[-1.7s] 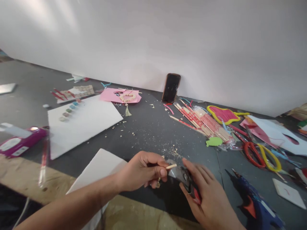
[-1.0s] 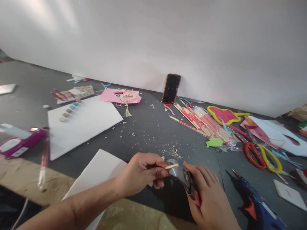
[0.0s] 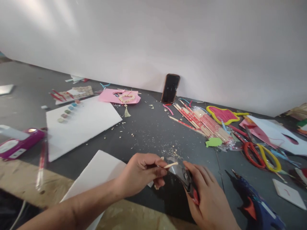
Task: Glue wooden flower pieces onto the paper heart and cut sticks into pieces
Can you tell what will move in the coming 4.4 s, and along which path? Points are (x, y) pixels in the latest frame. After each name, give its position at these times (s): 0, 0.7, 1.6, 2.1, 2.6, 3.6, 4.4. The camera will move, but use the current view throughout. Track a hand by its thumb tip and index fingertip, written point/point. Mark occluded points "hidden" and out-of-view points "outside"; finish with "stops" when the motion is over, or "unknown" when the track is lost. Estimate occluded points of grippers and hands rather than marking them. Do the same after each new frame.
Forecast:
thin wooden stick: (167, 166) (164, 168) (164, 167) (168, 171) (167, 166) (166, 165) (147, 147)
red-handled pruning shears: (186, 179) (186, 179) (186, 179) (187, 182) (186, 178) (189, 174) (195, 153)
left hand: (171, 170)/(166, 173) (172, 174)/(167, 174) (170, 172)/(167, 173) (169, 174)/(166, 180) (168, 171)/(166, 174) (170, 169)/(167, 173) (152, 140)/(152, 145)
right hand: (191, 189)/(183, 164) (193, 192)/(184, 169) (192, 189)/(183, 166) (193, 194)/(182, 168) (191, 188)/(183, 164) (191, 180)/(185, 165) (198, 159)/(195, 150)

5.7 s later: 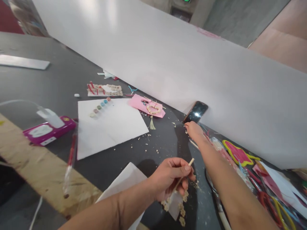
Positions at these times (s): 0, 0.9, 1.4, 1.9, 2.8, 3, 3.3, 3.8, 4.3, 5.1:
thin wooden stick: (182, 178) (187, 190) (188, 189) (191, 193) (194, 193) (194, 193) (196, 195) (197, 191) (198, 195) (200, 201)
red-handled pruning shears: (214, 192) (214, 192) (220, 204) (233, 209) (231, 210) (222, 217) (215, 209) (212, 209) (210, 208) (213, 212)
left hand: (192, 167)/(190, 172) (197, 181)/(195, 186) (198, 182)/(197, 186) (202, 187)/(199, 192) (201, 186)/(198, 193) (202, 188)/(199, 191) (203, 191)/(200, 193) (203, 190)/(199, 192) (203, 197)/(199, 201) (205, 205)/(198, 209)
right hand: (183, 128)/(184, 125) (205, 197)/(198, 190) (222, 217)/(220, 212) (231, 220)/(226, 215) outside/(221, 209) outside/(213, 209) outside/(210, 208) outside/(208, 209) outside/(208, 210) (210, 220)/(208, 200)

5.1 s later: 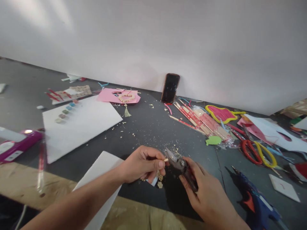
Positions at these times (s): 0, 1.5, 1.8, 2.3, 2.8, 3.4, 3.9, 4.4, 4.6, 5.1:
left hand: (166, 162)/(165, 168) (171, 166)/(165, 164) stops
right hand: (183, 175)/(183, 159) (187, 173)/(185, 157) (185, 173)/(185, 154) (186, 176)/(184, 158) (185, 171)/(185, 152) (187, 176)/(185, 158) (184, 171)/(185, 153) (186, 176)/(183, 158) (187, 173)/(184, 158) (185, 172)/(184, 152)

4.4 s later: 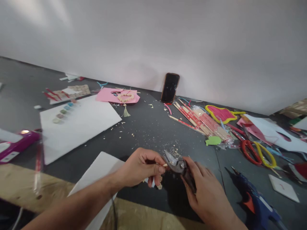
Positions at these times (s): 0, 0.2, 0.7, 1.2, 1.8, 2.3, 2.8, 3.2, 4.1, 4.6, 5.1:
thin wooden stick: (164, 166) (164, 162) (164, 165) (164, 163) (163, 164) (165, 166) (159, 153) (154, 145) (149, 142) (152, 142) (153, 144)
red-handled pruning shears: (183, 169) (183, 166) (183, 166) (183, 167) (182, 167) (183, 171) (189, 156) (188, 157) (179, 131) (188, 142) (190, 137)
left hand: (169, 169)/(164, 171) (169, 167)/(165, 168) (170, 167)/(165, 174) (170, 169)/(165, 171) (169, 166)/(166, 175) (171, 168)/(166, 173) (165, 154)/(164, 157) (159, 144)/(160, 150) (154, 139)/(156, 145) (156, 142)/(158, 145) (157, 144)/(159, 148)
right hand: (186, 177)/(183, 158) (186, 174)/(184, 158) (184, 172)/(184, 153) (186, 174)/(183, 158) (184, 173)/(183, 154) (189, 178)/(184, 163) (187, 164)/(192, 149) (189, 158)/(195, 143) (172, 140)/(173, 136) (191, 148)/(189, 146) (193, 141)/(195, 137)

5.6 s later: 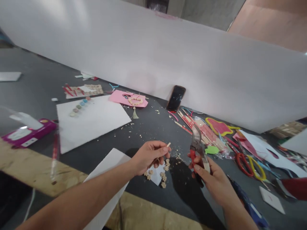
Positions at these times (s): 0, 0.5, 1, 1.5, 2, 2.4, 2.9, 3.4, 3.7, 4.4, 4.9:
thin wooden stick: (166, 148) (168, 146) (167, 148) (168, 151) (169, 154) (168, 154) (170, 157) (169, 154) (169, 155) (168, 155) (169, 157)
red-handled pruning shears: (198, 152) (187, 157) (187, 158) (188, 157) (188, 162) stops
left hand: (169, 147)/(170, 151) (169, 147)/(169, 152) (170, 148)/(169, 154) (171, 152)/(168, 159) (170, 155)/(167, 163) (170, 156)/(169, 158) (172, 157)/(166, 165) (171, 156)/(168, 160) (172, 156)/(168, 159) (173, 157)/(169, 159) (171, 158)/(167, 166)
right hand: (195, 164)/(194, 161) (194, 175)/(184, 162) (193, 175)/(183, 163) (197, 174)/(187, 163) (186, 173)/(186, 160) (190, 174)/(187, 163) (193, 175)/(188, 155) (192, 177)/(187, 161) (192, 174)/(188, 155) (192, 177)/(186, 160) (192, 175)/(188, 155)

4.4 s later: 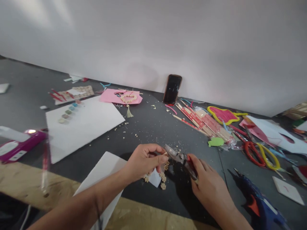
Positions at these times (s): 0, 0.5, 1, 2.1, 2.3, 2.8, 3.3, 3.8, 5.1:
left hand: (169, 157)/(166, 159) (167, 158)/(164, 167) (166, 156)/(161, 166) (169, 157)/(166, 168) (170, 159)/(166, 161) (169, 160)/(164, 167) (169, 159)/(164, 160) (169, 159)/(164, 167) (169, 160)/(166, 165)

